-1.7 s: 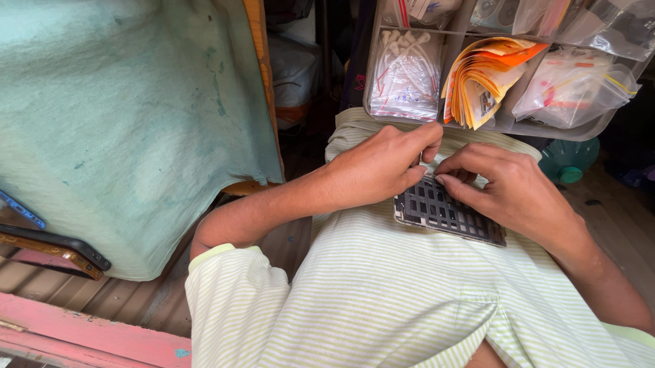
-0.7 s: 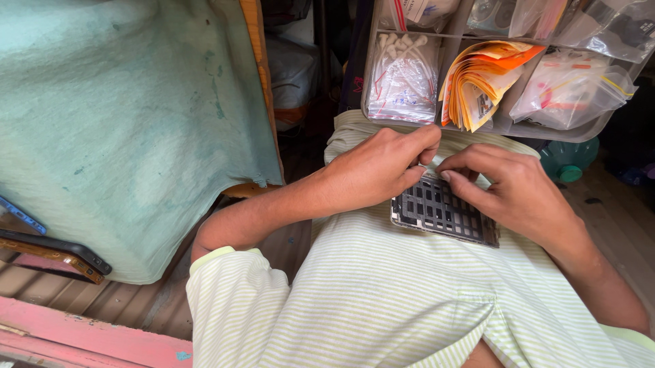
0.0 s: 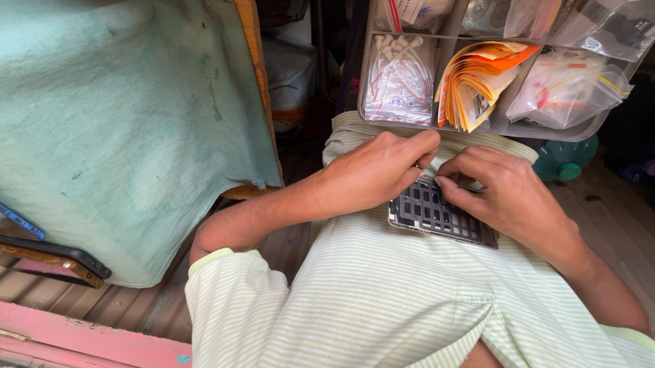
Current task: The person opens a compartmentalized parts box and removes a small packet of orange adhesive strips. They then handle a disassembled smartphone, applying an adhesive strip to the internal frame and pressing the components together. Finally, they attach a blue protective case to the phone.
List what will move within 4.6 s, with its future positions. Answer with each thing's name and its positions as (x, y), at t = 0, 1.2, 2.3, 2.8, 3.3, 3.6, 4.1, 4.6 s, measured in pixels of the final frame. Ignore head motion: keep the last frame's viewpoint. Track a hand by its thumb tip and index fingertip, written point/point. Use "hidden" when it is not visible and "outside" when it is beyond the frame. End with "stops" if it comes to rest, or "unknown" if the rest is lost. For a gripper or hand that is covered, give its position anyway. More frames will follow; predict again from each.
left hand: (423, 170)/(420, 158) (422, 183)/(423, 180) (420, 186)/(417, 187) (421, 189)/(419, 189) (421, 188)/(418, 188) (419, 187)/(418, 188) (419, 182)/(418, 183) (433, 178)/(437, 169)
right hand: (442, 187)/(447, 174) (442, 198)/(438, 182) (438, 197)/(442, 184) (440, 197)/(436, 185) (441, 197)/(438, 184) (438, 196)/(436, 182) (482, 170)/(477, 168) (465, 188)/(461, 172)

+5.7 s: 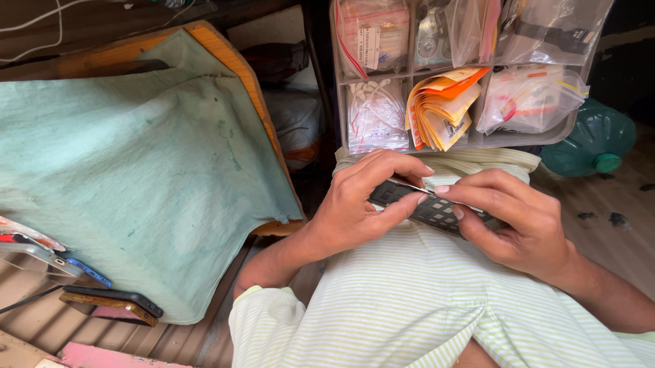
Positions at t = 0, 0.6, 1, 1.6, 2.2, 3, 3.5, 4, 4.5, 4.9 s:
phone frame with black grid pattern: (435, 209) (431, 206) (427, 203) (415, 195) (419, 194) (425, 191) (424, 188) (428, 185) (427, 182) (443, 184)
left hand: (418, 200)/(423, 170) (420, 195)/(418, 171) (404, 191)/(407, 165) (401, 184)/(401, 169) (408, 181)/(406, 163) (418, 169)/(422, 155) (418, 170)/(421, 151) (415, 165)/(422, 132) (414, 156)/(421, 120) (433, 186)/(433, 114)
right hand: (460, 209)/(449, 188) (455, 204)/(455, 179) (458, 200)/(462, 177) (449, 198)/(452, 187) (439, 190)/(451, 173) (437, 165)/(444, 156) (437, 163)/(445, 152) (438, 152)/(452, 134) (435, 147)/(446, 127) (447, 144)/(451, 130)

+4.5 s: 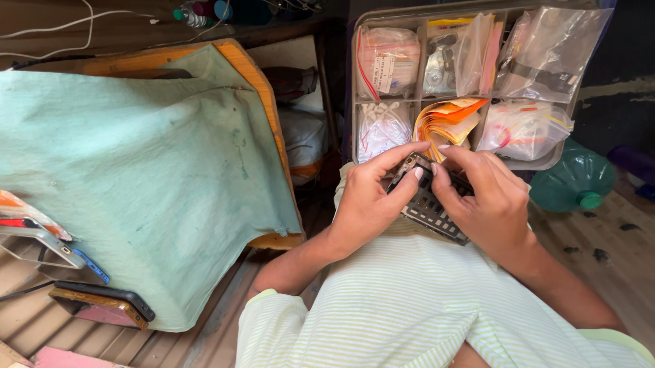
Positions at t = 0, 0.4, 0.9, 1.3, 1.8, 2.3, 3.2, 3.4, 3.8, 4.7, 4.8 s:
phone frame with black grid pattern: (430, 199) (445, 201) (445, 209) (452, 209) stops
left hand: (419, 174)/(427, 142) (436, 201)/(439, 136) (450, 254)/(452, 157) (458, 264)/(460, 161) (459, 269)/(462, 166) (455, 267)/(460, 162) (456, 266)/(462, 164) (454, 267)/(461, 164) (455, 262)/(463, 161) stops
right hand: (438, 168)/(449, 149) (449, 166)/(453, 153) (458, 175)/(461, 164) (461, 178)/(463, 166) (467, 181)/(467, 171) stops

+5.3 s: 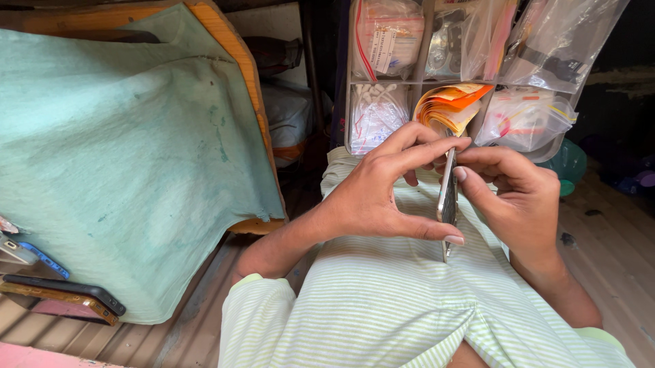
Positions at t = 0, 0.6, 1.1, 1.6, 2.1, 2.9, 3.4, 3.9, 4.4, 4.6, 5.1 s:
phone frame with black grid pattern: (447, 201) (443, 198) (441, 199) (440, 199) (440, 196) (379, 135) (360, 130) (340, 121) (332, 121) (343, 122) (383, 133)
left hand: (452, 245)/(462, 144) (444, 235)/(455, 140) (442, 235)/(454, 141) (441, 234)/(454, 140) (439, 226)/(452, 139) (351, 98)/(375, 40) (325, 89)/(353, 34) (289, 90)/(319, 32) (281, 91)/(311, 36) (295, 87)/(327, 31) (345, 101)/(377, 28)
right hand: (462, 171)/(461, 154) (460, 173)/(462, 148) (456, 175)/(464, 151) (454, 175)/(461, 152) (460, 169)/(466, 147) (525, 58)/(517, 40) unknown

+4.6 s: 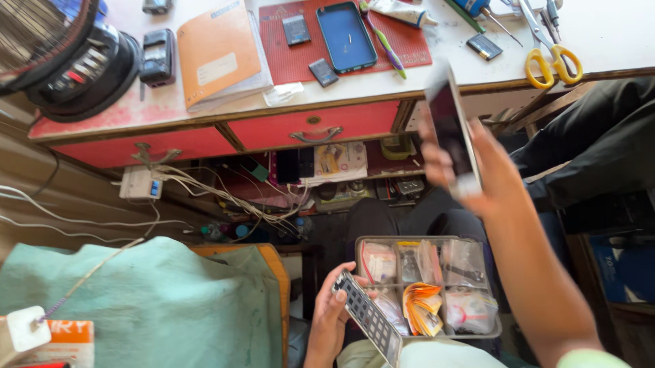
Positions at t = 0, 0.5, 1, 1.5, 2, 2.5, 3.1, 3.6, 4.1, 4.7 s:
phone frame with black grid pattern: (367, 317) (396, 319) (401, 319) (406, 313) (415, 311) stops
white smartphone with exposed internals: (451, 129) (495, 277) (488, 283) (466, 293) (447, 293) (465, 293) (473, 289) (439, 300) (431, 307) (419, 309)
left hand: (341, 290)/(352, 265) (374, 294)/(381, 263) (381, 295)/(385, 265) (388, 286)/(390, 262) (403, 285)/(398, 260) (399, 283)/(397, 259) (400, 289)/(399, 260) (409, 295)/(404, 262) (413, 298)/(405, 264) (402, 301)/(394, 265)
right hand: (472, 124)/(424, 107) (506, 283)/(478, 240) (498, 285)/(479, 245) (472, 314)/(480, 267) (455, 315)/(461, 274) (473, 311)/(478, 268) (480, 310)/(485, 264) (448, 325)/(453, 280) (441, 335)/(440, 293) (421, 349)/(412, 305)

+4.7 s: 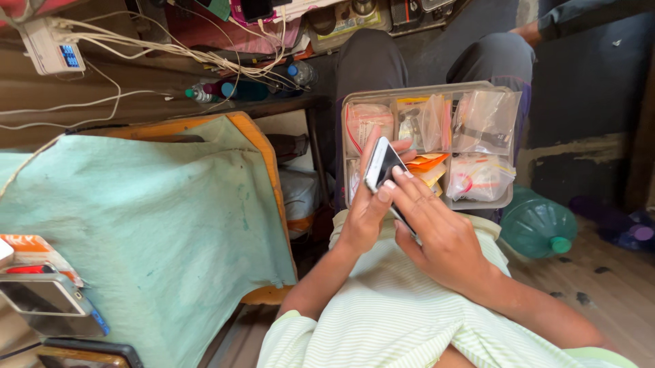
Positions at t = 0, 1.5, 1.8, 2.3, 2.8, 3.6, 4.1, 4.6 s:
phone frame with black grid pattern: (394, 191) (389, 196) (398, 196) (408, 217) (403, 224) stops
white smartphone with exposed internals: (397, 187) (389, 204) (399, 203) (409, 225) (403, 231) stops
left hand: (374, 181)/(377, 130) (343, 195)/(329, 183) (351, 195)/(336, 181) (395, 231)/(388, 216) (390, 234)/(386, 216) (396, 230)/(389, 214) (396, 229)/(390, 214) (401, 231)/(395, 214)
right hand: (399, 223)/(390, 182) (422, 231)/(435, 193) (438, 219)/(440, 207) (427, 232)/(436, 205) (418, 234)/(424, 224) (418, 237)/(425, 221) (421, 233)/(423, 221) (424, 234)/(416, 221)

